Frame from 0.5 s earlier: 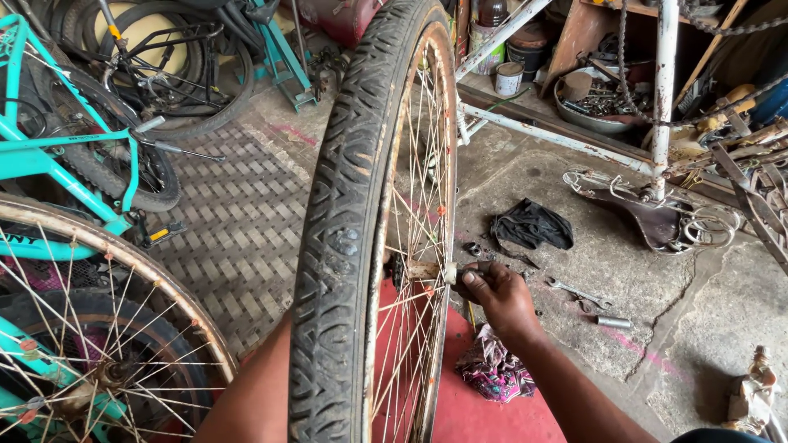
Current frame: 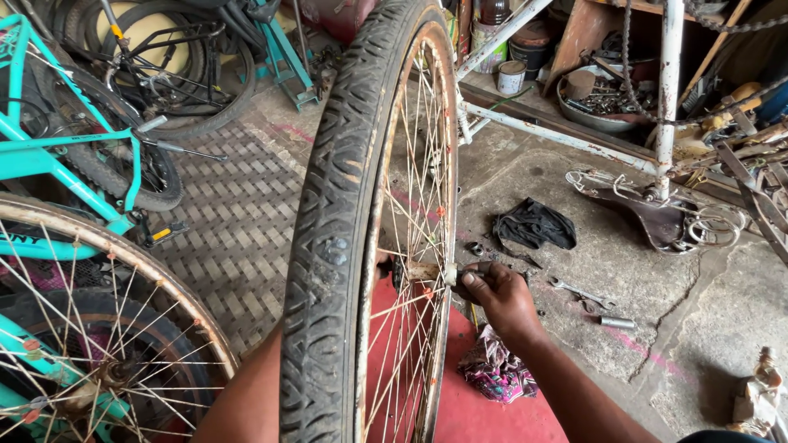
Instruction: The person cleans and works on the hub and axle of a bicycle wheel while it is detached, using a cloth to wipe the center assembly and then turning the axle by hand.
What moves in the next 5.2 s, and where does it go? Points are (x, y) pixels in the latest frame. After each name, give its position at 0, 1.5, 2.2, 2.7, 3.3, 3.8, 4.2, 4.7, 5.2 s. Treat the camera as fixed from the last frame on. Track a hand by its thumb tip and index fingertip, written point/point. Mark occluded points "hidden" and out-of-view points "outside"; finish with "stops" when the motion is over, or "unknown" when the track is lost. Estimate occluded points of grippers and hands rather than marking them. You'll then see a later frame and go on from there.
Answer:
bicycle wheel with worn black tire and rusty rim: (389, 252) (389, 248) (398, 247) (390, 246) (380, 241) (383, 242) (386, 242) (380, 241) (372, 243)
left hand: (365, 273)/(362, 241) (358, 273)/(362, 248) (359, 267)/(367, 245) (359, 267)/(369, 248) (367, 260)/(379, 245) (362, 262)/(377, 249) (348, 267)/(364, 256) (359, 256)/(376, 248) (374, 253)/(378, 258)
right hand: (467, 279)/(466, 275) (464, 280)/(463, 268) (470, 274)/(469, 263) (466, 273)/(466, 263) (461, 266)/(459, 256) stops

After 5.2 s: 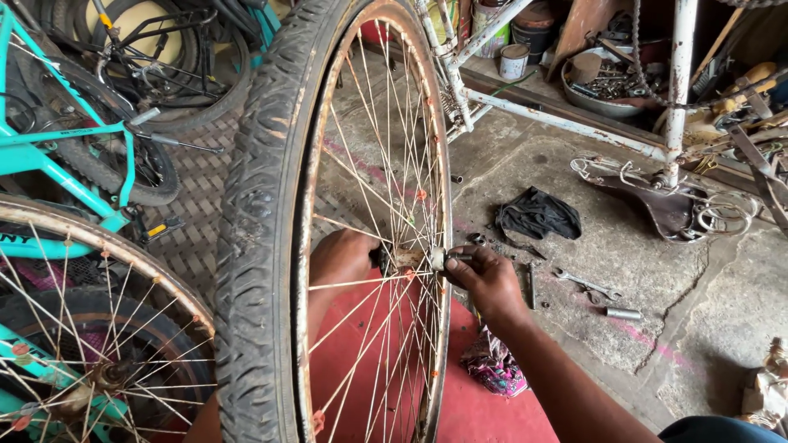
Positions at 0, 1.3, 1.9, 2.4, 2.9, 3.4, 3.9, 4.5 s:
left hand: (368, 251)/(372, 256) (362, 252)/(383, 241) (361, 252)/(375, 248) (361, 256)/(366, 261) (363, 253)/(371, 257) (363, 251)/(375, 251) stops

